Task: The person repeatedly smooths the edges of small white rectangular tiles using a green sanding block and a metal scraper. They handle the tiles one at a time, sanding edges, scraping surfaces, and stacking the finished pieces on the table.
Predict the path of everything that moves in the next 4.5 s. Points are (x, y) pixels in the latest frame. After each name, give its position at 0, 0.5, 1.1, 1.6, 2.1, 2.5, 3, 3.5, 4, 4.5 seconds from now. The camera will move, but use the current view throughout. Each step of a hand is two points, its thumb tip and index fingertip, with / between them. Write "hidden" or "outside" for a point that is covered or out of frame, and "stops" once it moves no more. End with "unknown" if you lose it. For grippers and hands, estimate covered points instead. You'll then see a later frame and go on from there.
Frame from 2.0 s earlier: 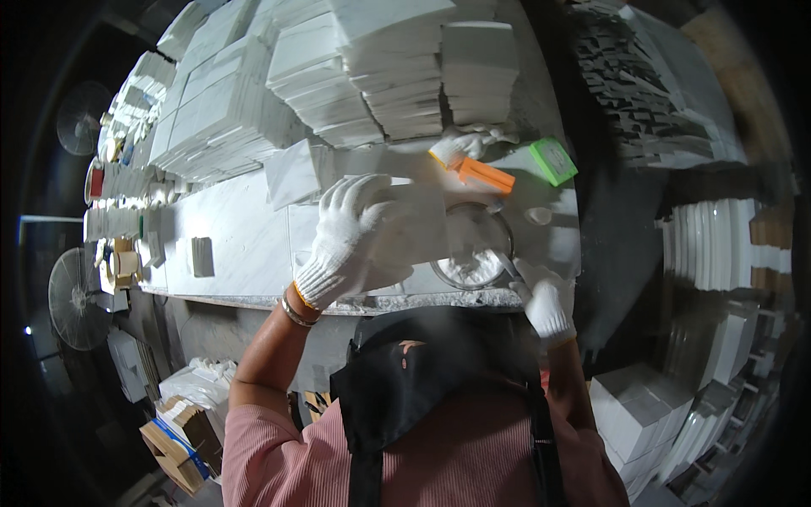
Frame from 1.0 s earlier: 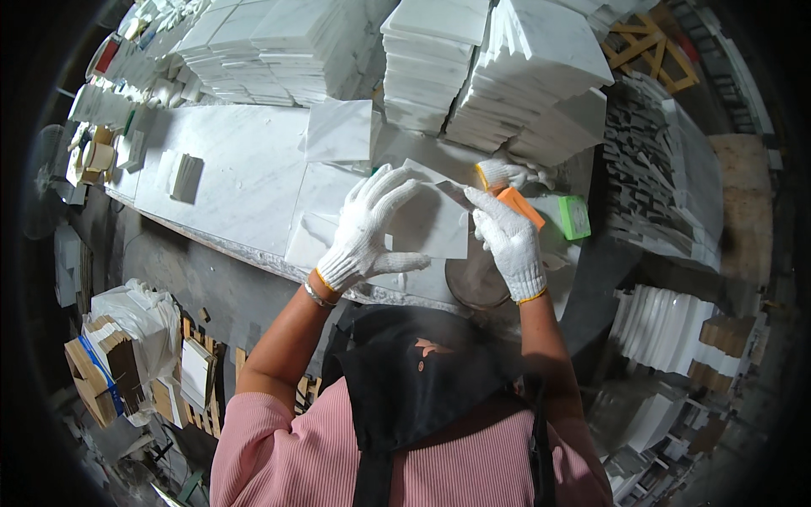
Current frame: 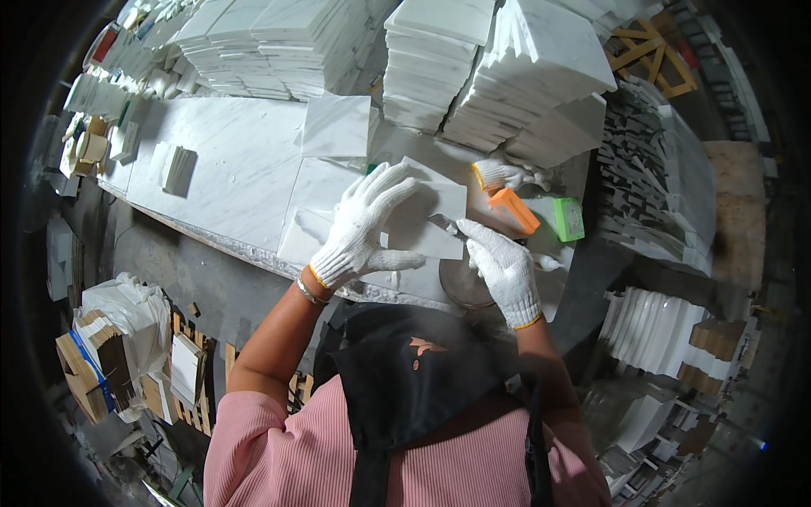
flat metal scraper blade: (447, 226) (429, 257) (404, 269) (402, 277) (417, 276) (416, 277) (416, 287) (477, 200) (452, 231) (480, 257)
left hand: (418, 259)/(414, 180) (404, 277)/(404, 177) (404, 281)/(354, 220) (409, 289)/(369, 227) (398, 283)/(374, 226) (380, 285)/(374, 270) (382, 287)/(386, 258) (391, 268)/(376, 209) (414, 262)/(405, 183) (396, 258)/(380, 190)
right hand: (473, 245)/(465, 223) (460, 275)/(449, 255) (424, 303)/(412, 267) (429, 305)/(413, 271) (436, 304)/(432, 266) (434, 303)/(430, 269) (431, 307)/(430, 283) (489, 223)/(485, 196) (473, 247)/(467, 225) (489, 282)/(487, 248)

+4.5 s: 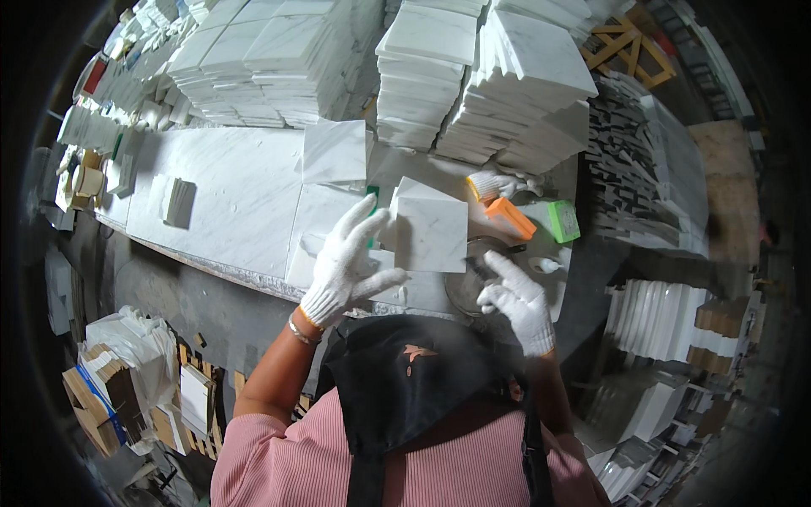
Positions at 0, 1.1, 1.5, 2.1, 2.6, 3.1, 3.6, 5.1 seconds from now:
white marble tile with gray veins: (431, 234) (465, 295) (445, 293) (447, 290) (446, 291) stops
flat metal scraper blade: (482, 266) (474, 335) (511, 289) (497, 281) stops
left hand: (402, 275)/(381, 211) (447, 313)/(442, 275) (440, 288)/(448, 279) (442, 287)/(452, 286) (443, 286)/(451, 281) (440, 286)/(448, 285) stops
right hand: (493, 289)/(488, 258) (475, 343)/(477, 333) (513, 304)/(511, 295) (500, 293)/(497, 281) (515, 297)/(513, 283) stops

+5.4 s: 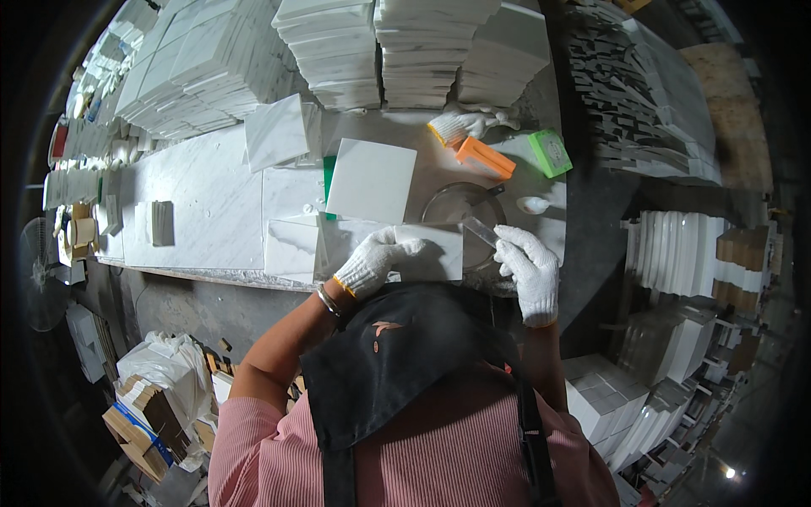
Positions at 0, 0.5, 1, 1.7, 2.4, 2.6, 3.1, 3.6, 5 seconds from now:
flat metal scraper blade: (483, 232) (492, 241) (489, 249) stops
small white glue bottle: (533, 205) (533, 205) (533, 205) (520, 243) (511, 246) (510, 246) (513, 245) (536, 210) (530, 194)
right hand: (502, 246)/(498, 229) (507, 251)/(503, 240) (540, 226)/(555, 218) (515, 254)/(519, 231) (505, 258)/(509, 237) (504, 258)/(509, 238) (509, 256)/(511, 236) (531, 215)/(540, 204) (522, 203)/(527, 188)

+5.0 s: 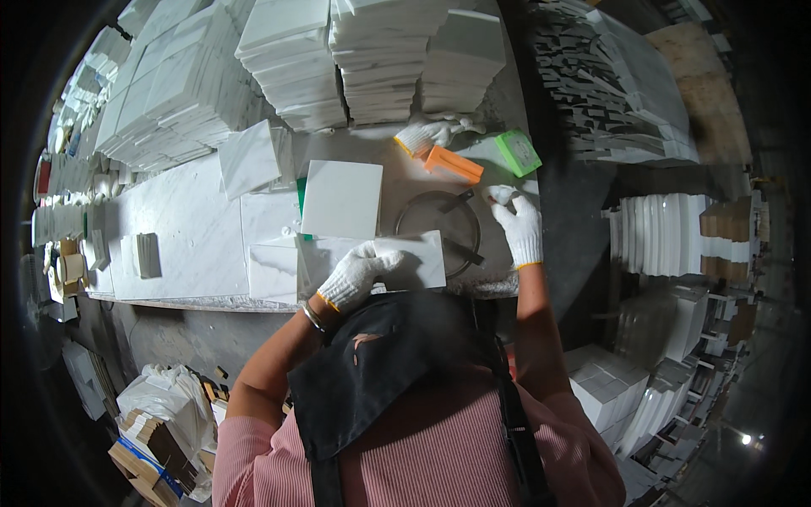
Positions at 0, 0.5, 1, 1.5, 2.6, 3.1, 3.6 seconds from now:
flat metal scraper blade: (465, 253) (465, 253) (474, 236) (466, 238) (459, 241) (478, 234) (471, 249)
right hand: (494, 205)/(499, 190) (479, 257)/(487, 242) (487, 245)/(483, 234) (484, 245)/(479, 237) (485, 251)/(483, 238) (490, 242)/(489, 231) (497, 205)/(512, 193)

